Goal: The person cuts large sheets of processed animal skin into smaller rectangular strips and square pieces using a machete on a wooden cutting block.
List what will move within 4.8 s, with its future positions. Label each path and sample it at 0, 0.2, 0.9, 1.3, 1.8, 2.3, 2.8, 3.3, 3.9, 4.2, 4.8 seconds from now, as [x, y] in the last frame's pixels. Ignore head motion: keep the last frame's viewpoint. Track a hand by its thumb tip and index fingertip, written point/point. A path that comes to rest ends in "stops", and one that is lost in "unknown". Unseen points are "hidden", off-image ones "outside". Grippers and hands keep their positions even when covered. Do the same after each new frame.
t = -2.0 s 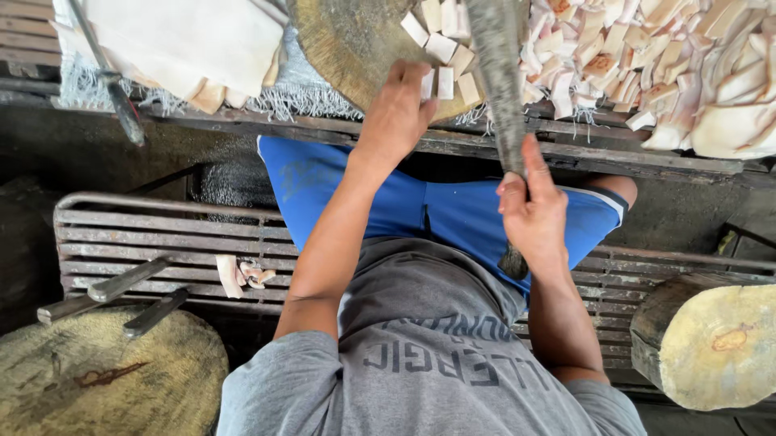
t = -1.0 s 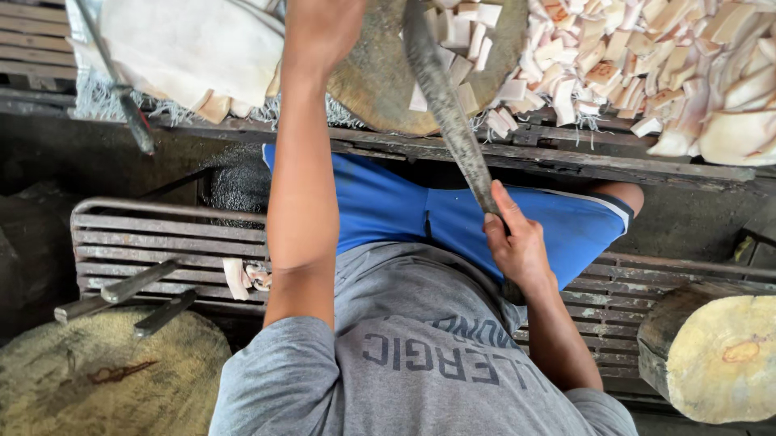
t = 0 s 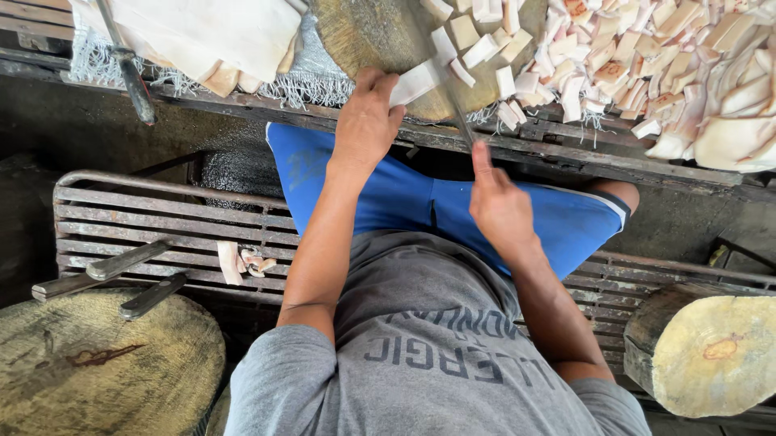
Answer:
long steel machete: [453, 103] [486, 101] [591, 97] [471, 100] [492, 56] [446, 36] [314, 45] [305, 45] [333, 44] [426, 40] [632, 71]
large pale skin sheet: [206, 30] [206, 30] [206, 30] [206, 30] [206, 30] [206, 30] [264, 4] [253, 20] [232, 30] [218, 37] [485, 53]
cluster of small skin squares: [483, 39] [483, 39] [483, 39] [483, 39] [499, 9] hidden hidden hidden hidden hidden hidden
left hand: [402, 112]/[395, 78] [404, 106]/[399, 71] [413, 107]/[397, 68] [409, 114]/[395, 82] [417, 94]/[407, 68] [346, 41]/[336, 26] [259, 33]/[229, 21] [246, 28]/[232, 30] [210, 35]/[213, 39] [126, 5]/[142, 22] [441, 35]/[437, 28]
right hand: [487, 177]/[497, 142] [506, 182]/[519, 144] [542, 192]/[582, 161] [493, 187]/[505, 150] [532, 130]/[529, 96] [459, 102]/[468, 51] [346, 107]/[342, 62] [335, 101]/[330, 58] [360, 104]/[358, 58] [441, 112]/[449, 61] [612, 153]/[644, 105]

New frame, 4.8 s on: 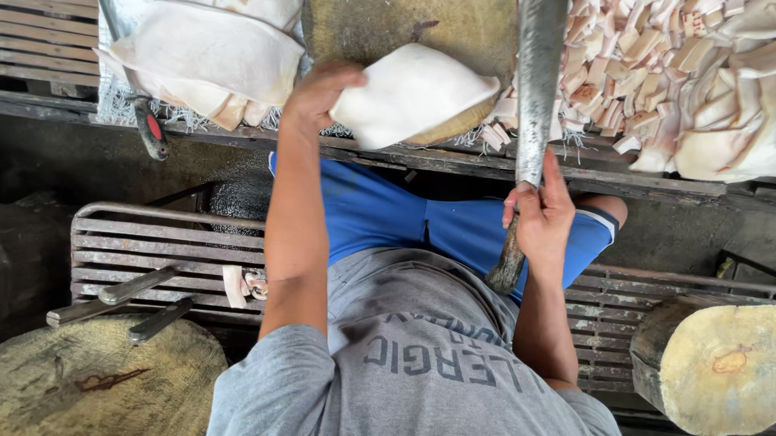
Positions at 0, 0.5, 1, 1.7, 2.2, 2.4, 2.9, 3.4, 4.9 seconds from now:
long steel machete: [535, 115] [505, 127] [554, 138] [478, 126] [571, 126] [493, 110] [464, 127] [604, 139] [434, 117]
large pale skin sheet: [412, 94] [408, 98] [458, 85] [410, 120] [410, 120] [405, 106] [398, 120] [402, 116] [396, 120]
left hand: [369, 78]/[370, 71] [381, 111]/[370, 86] [446, 73]/[437, 40] [362, 130]/[357, 114] [363, 129]/[356, 111] [357, 131]/[352, 110] [358, 133]/[351, 116] [359, 132]/[354, 116] [362, 131]/[358, 113]
right hand: [524, 188]/[548, 145] [501, 193]/[520, 154] [535, 203]/[568, 164] [488, 207]/[499, 171] [537, 202]/[560, 196] [503, 205]/[510, 166] [479, 211]/[488, 175] [544, 218]/[585, 200] [460, 203]/[465, 164]

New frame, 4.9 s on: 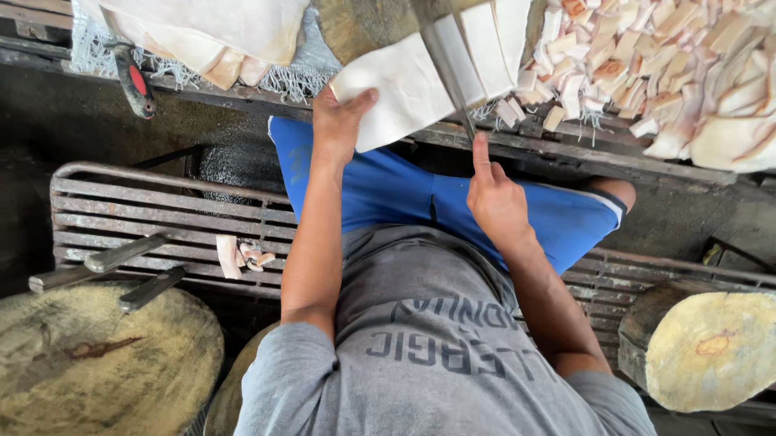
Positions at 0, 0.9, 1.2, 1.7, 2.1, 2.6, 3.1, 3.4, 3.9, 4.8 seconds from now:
long steel machete: [450, 79] [477, 80] [660, 79] [443, 82] [481, 76] [458, 85] [473, 86] [666, 101] [437, 86] [412, 84]
large pale skin sheet: [410, 82] [410, 73] [408, 74] [406, 90] [403, 88] [382, 87] [406, 73] [404, 70] [380, 73] [392, 68]
left hand: [371, 97]/[366, 78] [390, 78]/[381, 63] [388, 80]/[380, 65] [388, 88]/[384, 70] [388, 91]/[379, 83] [376, 87]/[364, 68] [385, 72]/[367, 51] [378, 76]/[365, 61] [370, 87]/[361, 75] [354, 74]/[339, 62]
right hand: [479, 174]/[485, 130] [489, 156]/[500, 116] [586, 179]/[650, 163] [476, 177]/[479, 136] [499, 156]/[511, 110] [492, 181]/[498, 138] [491, 175]/[504, 134] [557, 178]/[630, 163] [467, 173]/[474, 132] [468, 161]/[467, 126]

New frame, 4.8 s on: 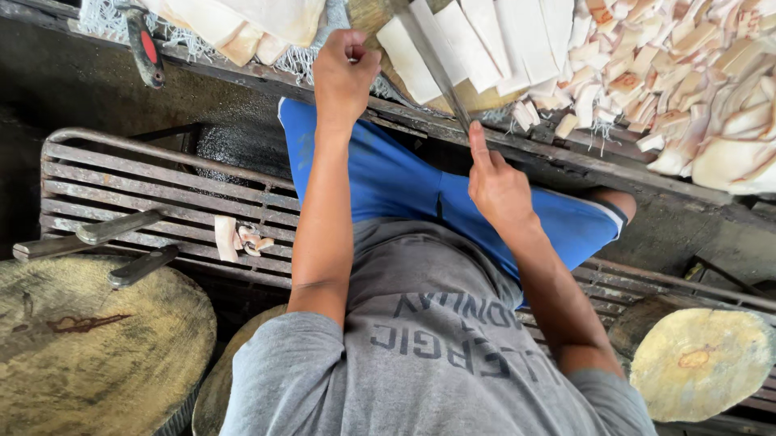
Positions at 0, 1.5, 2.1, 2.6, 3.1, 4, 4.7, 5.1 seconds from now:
long steel machete: [436, 70] [600, 90] [574, 81] [506, 36] [504, 49] [574, 90] [627, 93] [547, 80]
bunch of pale skin strips: [503, 42] [512, 39] [468, 38] outside outside outside stops
left hand: [374, 53]/[359, 39] [437, 68]/[551, 21] [427, 44]/[476, 28] [387, 0]/outside unknown
right hand: [485, 157]/[490, 120] [550, 162]/[597, 131] [532, 158]/[572, 124] [493, 111]/[521, 61] [490, 128]/[517, 81] [559, 181]/[595, 145] [578, 190]/[623, 155] [544, 185]/[569, 145]

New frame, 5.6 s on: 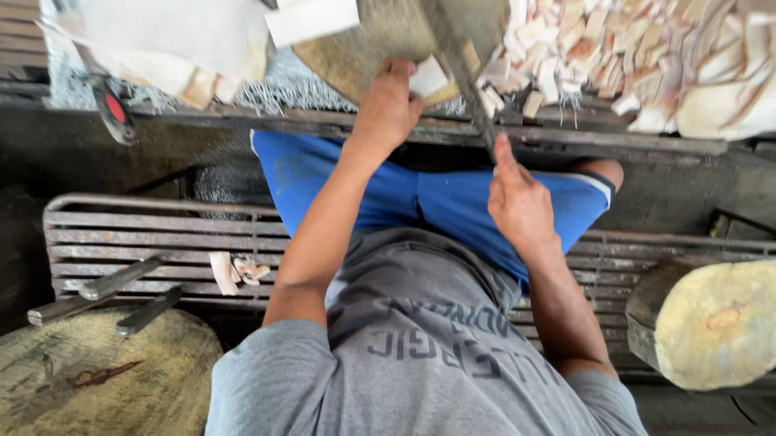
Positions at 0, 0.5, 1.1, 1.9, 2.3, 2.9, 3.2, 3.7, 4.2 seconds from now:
long steel machete: [464, 79] [450, 90] [496, 65] [566, 73] [461, 83] [462, 72] [528, 73] [556, 77] [455, 104]
pale skin strip: [313, 22] [313, 22] [329, 20] [442, 87] [426, 91] [419, 83] stops
left hand: [412, 96]/[410, 70] [404, 95]/[396, 63] [326, 51]/[291, 4] [422, 112]/[424, 75] [421, 106]/[412, 73] [395, 118]/[394, 92] [403, 110]/[399, 90] [406, 114]/[395, 101] [366, 72]/[359, 64]
right hand: [498, 177]/[505, 136] [492, 187]/[497, 144] [530, 161]/[538, 124] [549, 169]/[582, 132] [498, 179]/[504, 138] [498, 177]/[501, 140] [509, 175]/[534, 142] [519, 180]/[548, 151] [504, 202]/[507, 162]

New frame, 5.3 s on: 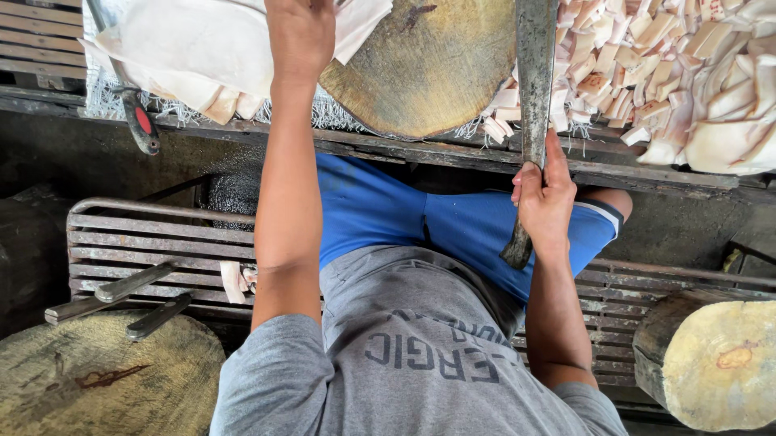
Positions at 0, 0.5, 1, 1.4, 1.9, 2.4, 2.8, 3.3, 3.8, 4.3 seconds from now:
long steel machete: [535, 97] [514, 117] [435, 114] [499, 98] [591, 107] [573, 106] [477, 106] [465, 112] [461, 110] [495, 115]
bunch of pale skin strips: [358, 22] [330, 43] [330, 43] [330, 43] [330, 43] [330, 43] [330, 43] [330, 43] [330, 43] [350, 23]
pale skin strip: hidden [412, 116] [381, 119] [436, 96] [425, 109] [425, 107] [418, 106] [415, 106] [429, 97] [491, 65]
tapered pale skin offcut: hidden [411, 42] [395, 70] [413, 55] stops
left hand: outside [401, 116]/[406, 116] [368, 116]/[371, 106] [417, 97]/[424, 84] [397, 121]/[395, 108] [401, 116]/[400, 104] [398, 117]/[399, 108] [402, 109]/[395, 105] [372, 102]/[366, 91] [368, 41]/[372, 7]
right hand: [532, 169]/[551, 129] [516, 199]/[534, 163] [495, 191]/[485, 156] [520, 178]/[527, 141] [551, 201]/[587, 179] [549, 207]/[581, 177] [512, 201]/[519, 167] [503, 214]/[508, 182] [497, 211]/[502, 175] [536, 207]/[542, 174]

